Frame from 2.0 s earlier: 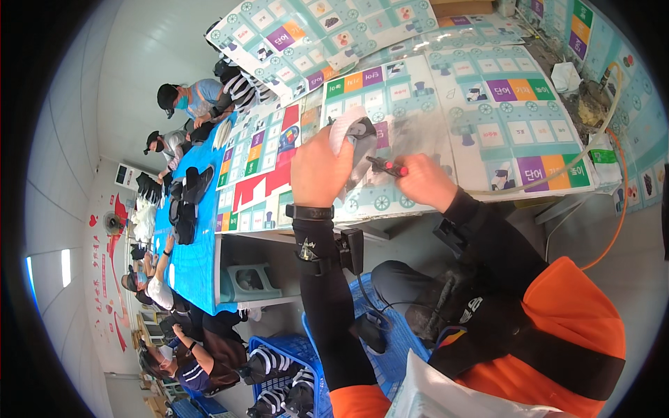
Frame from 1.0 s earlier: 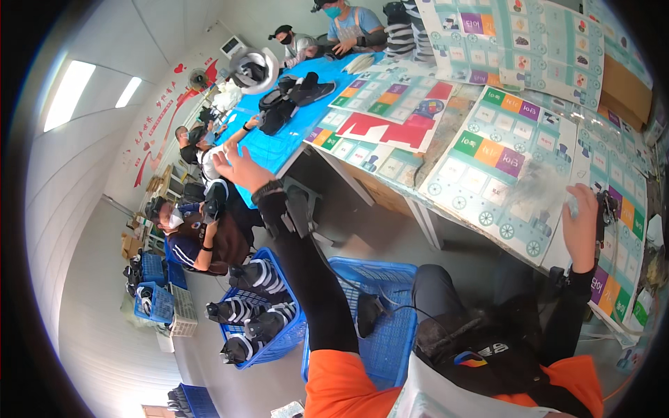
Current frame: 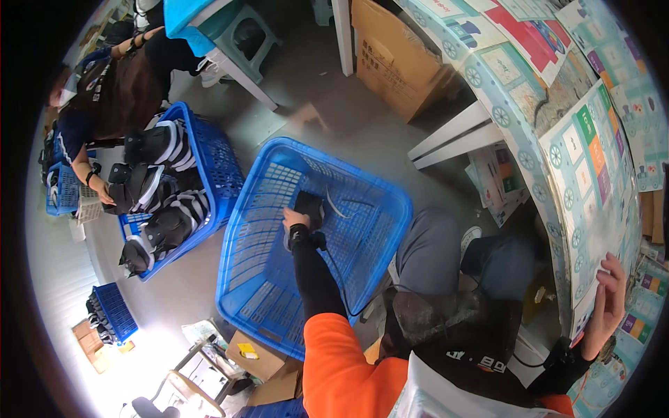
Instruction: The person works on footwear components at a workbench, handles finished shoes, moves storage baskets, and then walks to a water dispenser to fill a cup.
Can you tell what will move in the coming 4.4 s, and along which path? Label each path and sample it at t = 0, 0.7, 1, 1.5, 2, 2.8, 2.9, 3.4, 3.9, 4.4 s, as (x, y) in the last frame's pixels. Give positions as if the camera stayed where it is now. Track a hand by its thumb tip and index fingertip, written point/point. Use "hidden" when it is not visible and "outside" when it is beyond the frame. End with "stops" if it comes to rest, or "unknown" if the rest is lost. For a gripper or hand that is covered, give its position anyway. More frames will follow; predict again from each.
black and gray shoe upper: (307, 212) (319, 223) (334, 218) (403, 251) (451, 287) (447, 276) (441, 277) (483, 314) (623, 262) (654, 243)
left hand: (302, 214)/(283, 205) (326, 222)/(314, 219) (342, 213)/(332, 213) (449, 266)/(452, 246) (465, 272)/(470, 252) (465, 243)/(455, 240) (460, 232)/(448, 234) (488, 287)/(492, 262) unknown
right hand: (602, 285)/(599, 281) (567, 286)/(568, 282) (546, 280)/(544, 272) (467, 260)/(485, 215) (487, 268)/(494, 249) (488, 252)/(486, 250) (488, 247)/(483, 250) (526, 295)/(541, 279) (613, 267)/(623, 253) (605, 276)/(611, 280)

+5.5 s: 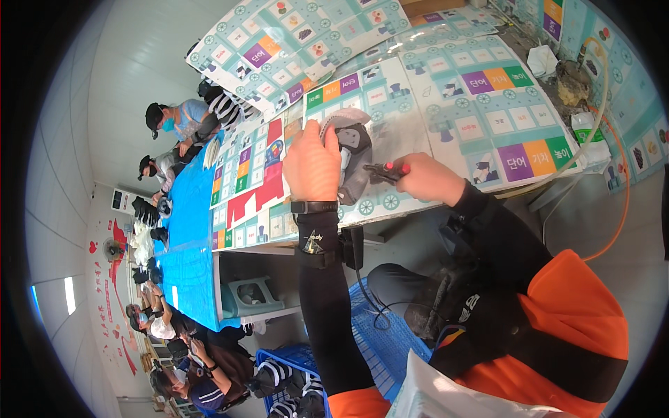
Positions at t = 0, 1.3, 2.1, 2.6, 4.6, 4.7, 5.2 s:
spray gun with red knob: (390, 171) (385, 182) (392, 159) (379, 193) (474, 103) stops
empty blue plastic basket: (378, 336) (378, 336) (378, 336) (378, 336) (372, 356) (371, 354) (366, 357)
left hand: (331, 129)/(316, 131) (328, 133)/(312, 142) (331, 132)/(313, 139) (316, 139)/(300, 147) (427, 317)/(410, 309) (428, 318)/(413, 308) (425, 344)/(413, 330)
right hand: (402, 180)/(399, 175) (399, 192)/(397, 189) (406, 166)/(403, 164) (397, 200)/(391, 193) (373, 268)/(364, 267) (374, 272)/(365, 271) (378, 280)/(373, 279)

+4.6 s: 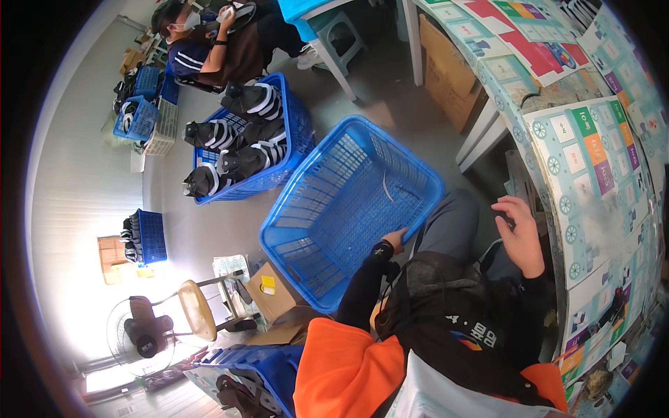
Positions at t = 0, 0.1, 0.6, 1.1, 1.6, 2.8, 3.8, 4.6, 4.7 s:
empty blue plastic basket: (350, 212) (351, 211) (342, 205) (325, 208) (351, 203) (168, 221) (186, 256) (148, 221) (143, 216)
blue basket of stacked shoe uppers: (249, 141) (249, 141) (249, 141) (249, 141) (249, 141) (249, 141) (243, 134) (277, 157) (273, 157)
left hand: (403, 249)/(407, 227) (403, 251)/(407, 230) (373, 257)/(384, 238) (397, 168)/(384, 173) (401, 165)/(402, 175) (88, 248)/(90, 253) (89, 259)/(86, 267) (97, 219)/(98, 228) (97, 216)/(97, 225)
right hand: (503, 221)/(500, 208) (496, 220)/(494, 209) (483, 224)/(481, 216) (479, 215)/(477, 209) (499, 203)/(495, 197) (357, 105)/(358, 112) (300, 131)/(311, 126) (337, 178)/(352, 178) (339, 178)/(354, 180)

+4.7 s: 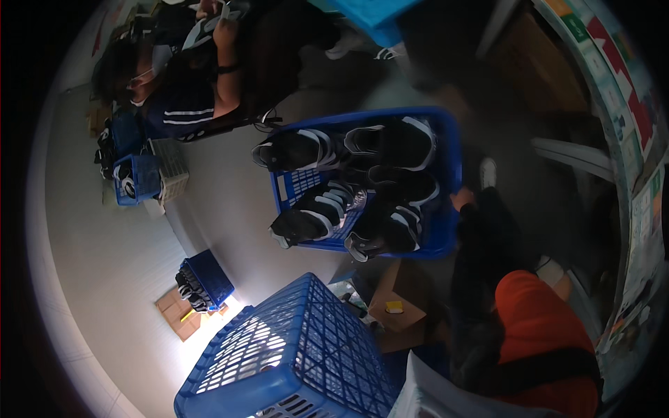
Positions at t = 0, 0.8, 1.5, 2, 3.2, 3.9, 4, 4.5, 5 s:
empty blue plastic basket: (291, 355) (237, 251) (286, 184) (286, 184) (286, 184) (286, 184) (286, 184) (281, 187) (287, 171)
blue basket of stacked shoe uppers: (366, 185) (442, 181) (443, 182) (447, 177) (472, 143) (477, 141) stops
left hand: outside (202, 279)/(209, 283) (319, 199)/(306, 202) (379, 240)/(382, 236) (390, 146)/(386, 141) (412, 284)/(408, 279) (394, 279)/(390, 271) (331, 224)/(318, 217) (359, 156)/(348, 145)
right hand: (452, 193)/(464, 189) (531, 198)/(539, 199) (535, 200)/(544, 202) (531, 202)/(540, 203) (514, 228)/(517, 236) (507, 265)/(509, 266) (510, 258)/(510, 260) (524, 305)/(521, 306) (486, 290)/(482, 290)

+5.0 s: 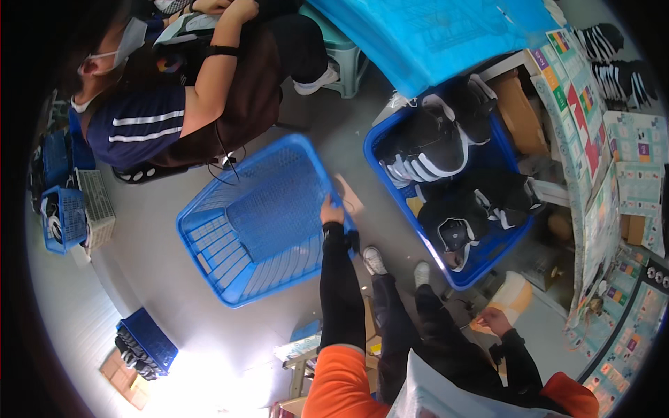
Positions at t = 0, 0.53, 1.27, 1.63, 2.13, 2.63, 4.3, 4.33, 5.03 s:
empty blue plastic basket: (263, 222) (287, 196) (287, 196) (287, 196) (287, 196) (287, 196) hidden hidden hidden
left hand: (346, 205)/(332, 192) (322, 301)/(323, 294) (275, 371)/(274, 363) (238, 368)/(239, 361) (186, 371)/(189, 366) (122, 302)/(126, 301) unknown
right hand: (487, 315)/(483, 315) (463, 264)/(462, 267) (334, 260)/(339, 254) (283, 277)/(286, 269) (189, 244)/(193, 239) (141, 212)/(146, 208) (92, 75)/(94, 75) (93, 73)/(95, 72) (110, 21)/(112, 20)

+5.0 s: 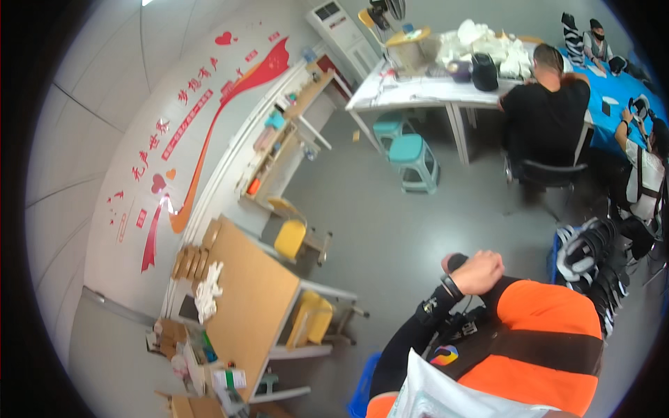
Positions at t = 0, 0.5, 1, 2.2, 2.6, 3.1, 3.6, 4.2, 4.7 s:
clear cup: hidden hidden hidden (307, 82) (307, 82) (307, 82) (310, 83) (318, 68) (323, 65)
cream cup lid: hidden hidden hidden (306, 80) (306, 80) (306, 80) (309, 81) (315, 67) (320, 65)
left hand: (500, 265)/(495, 265) (390, 186)/(390, 190) (326, 121)/(328, 126) (297, 92)/(299, 93) (309, 101)/(308, 103) (311, 89)/(307, 91) (314, 87)/(307, 91) (322, 72)/(318, 73) (326, 67)/(325, 72)
right hand: (451, 283)/(453, 283) (406, 234)/(409, 235) (344, 183)/(347, 185) (331, 101)/(332, 102) (360, 110)/(362, 110) (369, 94)/(368, 97) (364, 62)/(365, 63) (325, 67)/(324, 67) (327, 67)/(323, 68)

